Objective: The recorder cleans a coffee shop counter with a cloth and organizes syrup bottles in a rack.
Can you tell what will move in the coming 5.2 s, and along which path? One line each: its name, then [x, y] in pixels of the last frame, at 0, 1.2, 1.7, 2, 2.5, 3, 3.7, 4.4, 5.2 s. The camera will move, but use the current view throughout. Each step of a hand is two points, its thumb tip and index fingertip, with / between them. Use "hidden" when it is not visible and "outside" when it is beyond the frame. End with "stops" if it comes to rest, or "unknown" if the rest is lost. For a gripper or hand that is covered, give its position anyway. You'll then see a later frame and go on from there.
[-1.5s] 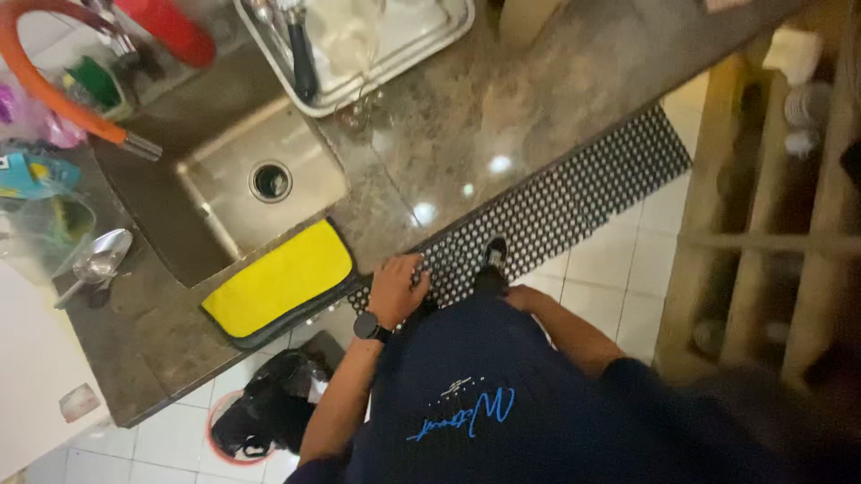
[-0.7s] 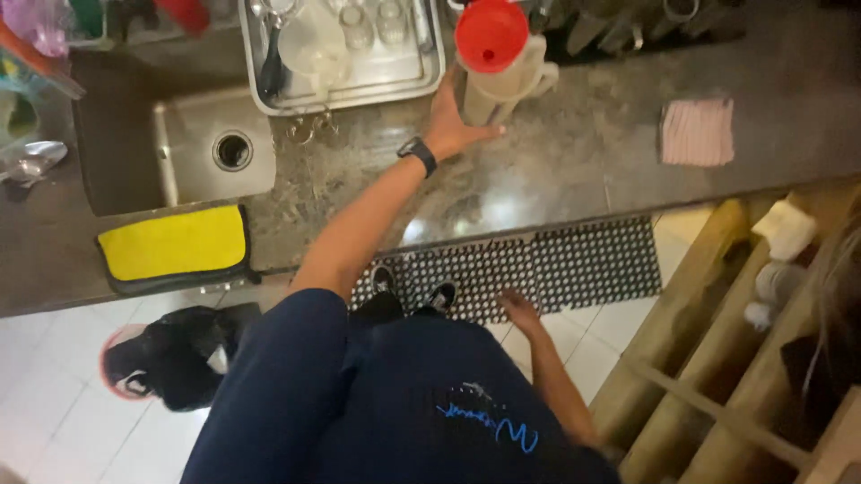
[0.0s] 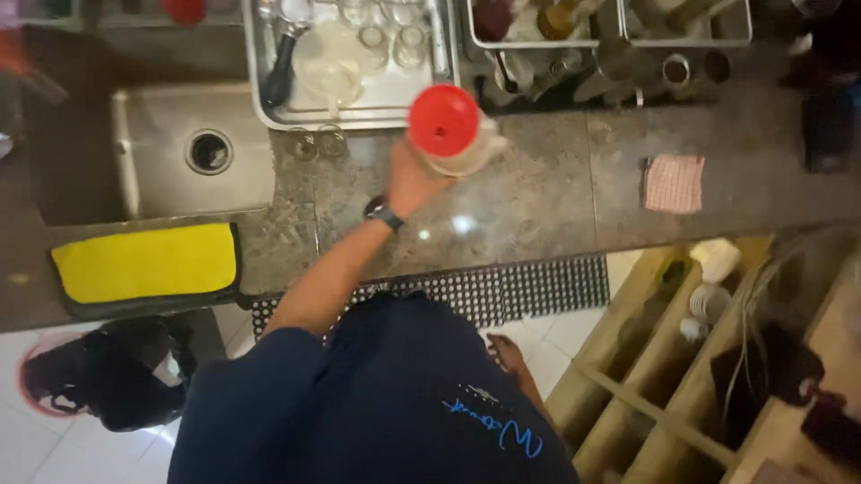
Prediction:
translucent plastic pitcher with red funnel top: [455, 134] [399, 116] stops
pink and white checked cloth: [673, 183] [689, 146] [556, 177] [537, 133] [577, 147] [574, 138] [565, 185] [602, 186] [806, 191]
left hand: [466, 173]/[433, 121] [510, 206]/[508, 173] [523, 207]/[515, 176] [516, 218]/[508, 183] [522, 224]/[509, 182] [519, 212]/[504, 182] [510, 204]/[500, 180] [523, 204]/[513, 179] [661, 205]/[646, 176]
right hand: [487, 333]/[489, 335] [659, 152]/[682, 139] [532, 212]/[522, 188] [506, 171]/[502, 139] [545, 167]/[561, 140] [548, 144]/[565, 120] [530, 205]/[542, 175] [563, 203]/[571, 174] [755, 191]/[777, 177]

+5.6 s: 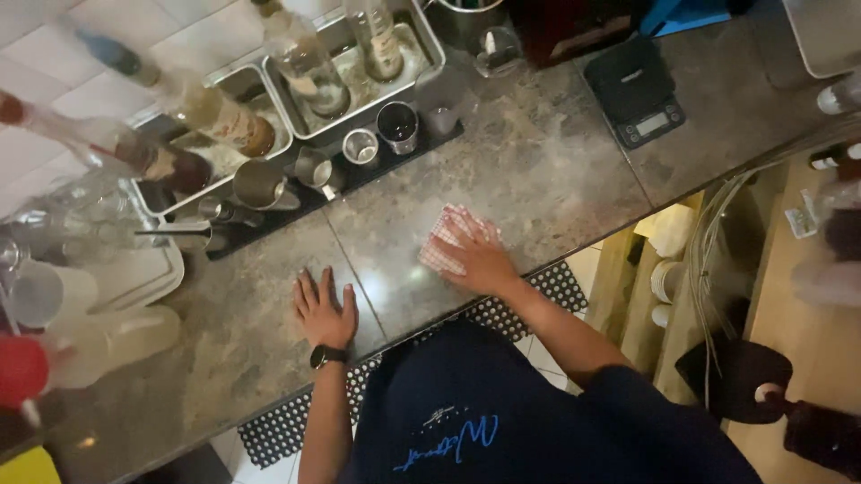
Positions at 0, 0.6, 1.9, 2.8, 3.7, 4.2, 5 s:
pink and white checked cloth: [459, 242] [514, 134] [469, 191] [289, 301] [262, 294] [251, 312] [288, 301]
left hand: [352, 287]/[328, 267] [349, 287]/[331, 268] [351, 291]/[323, 272] [325, 301]/[295, 278] [299, 284]/[263, 269] [290, 306]/[257, 285] [324, 300]/[298, 273]
right hand: [442, 275]/[431, 241] [487, 141]/[492, 113] [438, 204]/[456, 169] [416, 229]/[425, 201] stops

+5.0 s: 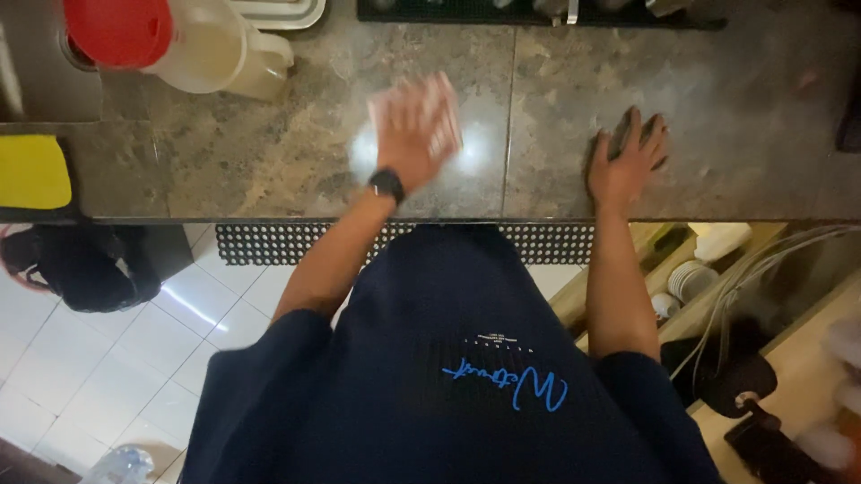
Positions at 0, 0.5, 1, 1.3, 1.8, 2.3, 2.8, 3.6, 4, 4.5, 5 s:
pink and white checked cloth: [416, 118] [357, 80] [376, 140] [405, 88] [394, 130] [395, 96] [355, 147] [404, 120] [489, 165] [484, 103] [493, 92]
left hand: [456, 143]/[444, 94] [403, 95]/[379, 48] [421, 160]/[409, 113] [449, 101]/[421, 59] [432, 155]/[427, 106] [435, 117]/[417, 74] [400, 164]/[373, 122] [442, 144]/[427, 97] [505, 203]/[524, 157] [513, 141]/[517, 91] [527, 139]/[538, 91]
right hand: [603, 132]/[632, 110] [600, 126]/[632, 103] [596, 129]/[628, 106] [601, 131]/[634, 111] [605, 133]/[650, 112] [594, 152]/[620, 134] [594, 150]/[634, 126] [612, 152]/[642, 135] stops

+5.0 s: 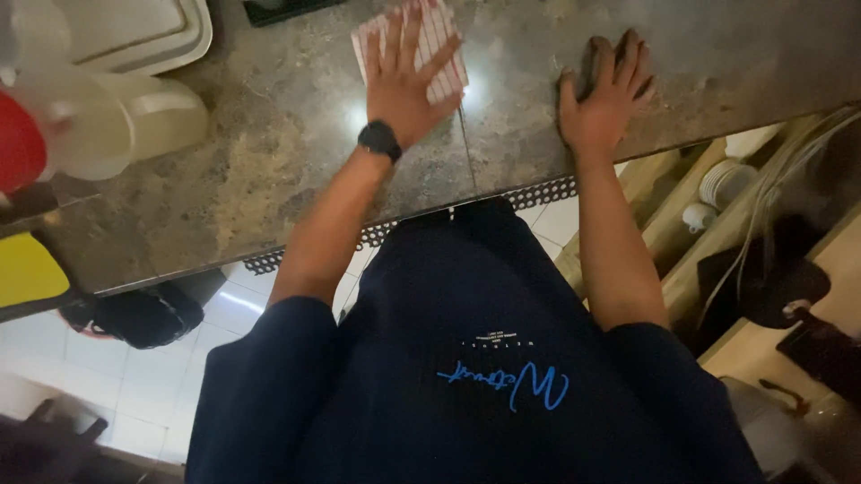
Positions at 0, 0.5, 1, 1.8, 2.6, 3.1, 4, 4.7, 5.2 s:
pink and white checked cloth: [409, 51] [416, 74] [411, 80] [390, 162] [352, 156] [380, 131] [286, 158] [340, 160] [348, 144]
left hand: [464, 90]/[457, 33] [472, 103]/[462, 57] [468, 119]/[457, 60] [434, 190]/[424, 140] [399, 174]/[376, 128] [420, 160]/[408, 103] [340, 171]/[304, 128] [386, 186]/[368, 135] [396, 167]/[369, 116]
right hand: [565, 72]/[591, 41] [567, 73]/[605, 40] [568, 71]/[598, 37] [563, 67]/[596, 33] [562, 47]/[601, 13] [554, 35]/[583, 2] [540, 46]/outside [450, 89]/[475, 33] [454, 88]/[471, 35]

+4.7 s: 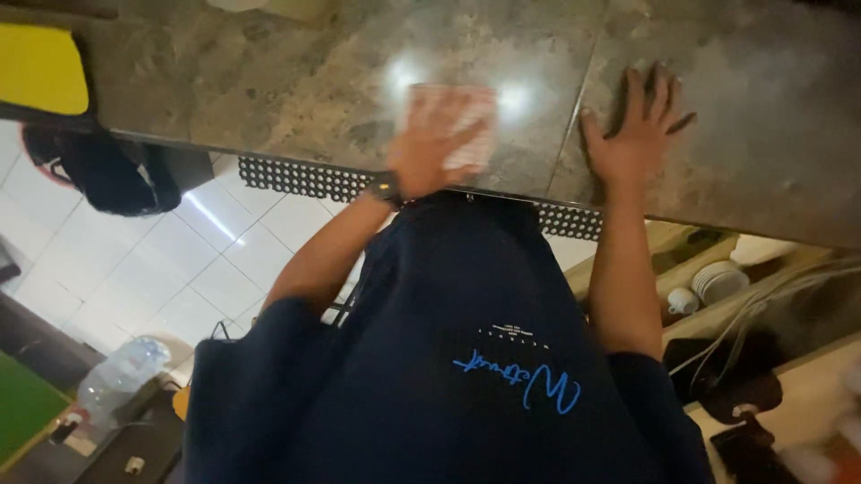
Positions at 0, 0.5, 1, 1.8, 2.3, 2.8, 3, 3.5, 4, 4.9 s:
pink and white checked cloth: [451, 126] [463, 117] [377, 74] [483, 122] [335, 93] [308, 115] [370, 75] [403, 57] [438, 38] [518, 66]
left hand: [479, 169]/[488, 115] [497, 156]/[496, 99] [437, 88]/[403, 34] [511, 152]/[518, 104] [394, 91]/[363, 50] [368, 125]/[336, 82] [426, 99]/[408, 50] [475, 40]/outside [506, 28]/outside [544, 95]/[543, 43]
right hand: [582, 109]/[629, 70] [581, 109]/[623, 69] [583, 107]/[627, 69] [587, 106]/[629, 69] [588, 104]/[635, 69] [592, 102]/[639, 66] [591, 108]/[640, 70] [608, 99]/[661, 63] [603, 105]/[652, 66] [586, 115]/[629, 78]

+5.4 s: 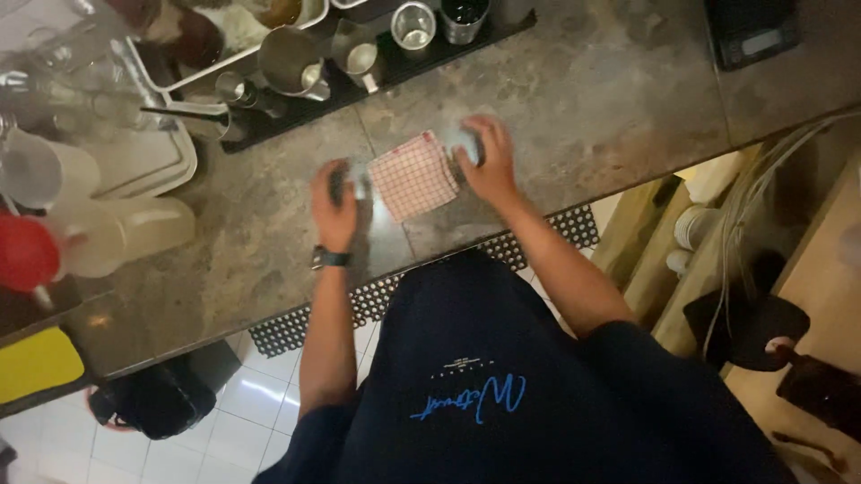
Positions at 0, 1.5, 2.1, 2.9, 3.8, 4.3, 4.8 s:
pink and white checked cloth: [413, 176] [413, 176] [413, 176] [397, 185] [306, 240] [390, 162] [451, 189]
left hand: [351, 181]/[339, 161] [324, 130]/[232, 162] [324, 133]/[236, 162] [308, 180]/[256, 169] [254, 229]/[255, 236] [282, 222]/[270, 238] [300, 216]/[263, 197]
right hand: [455, 146]/[463, 121] [472, 64]/[526, 35] [468, 75]/[520, 45] [398, 223]/[376, 188] [302, 278]/[282, 245] [376, 182]/[377, 148] [430, 194]/[429, 162]

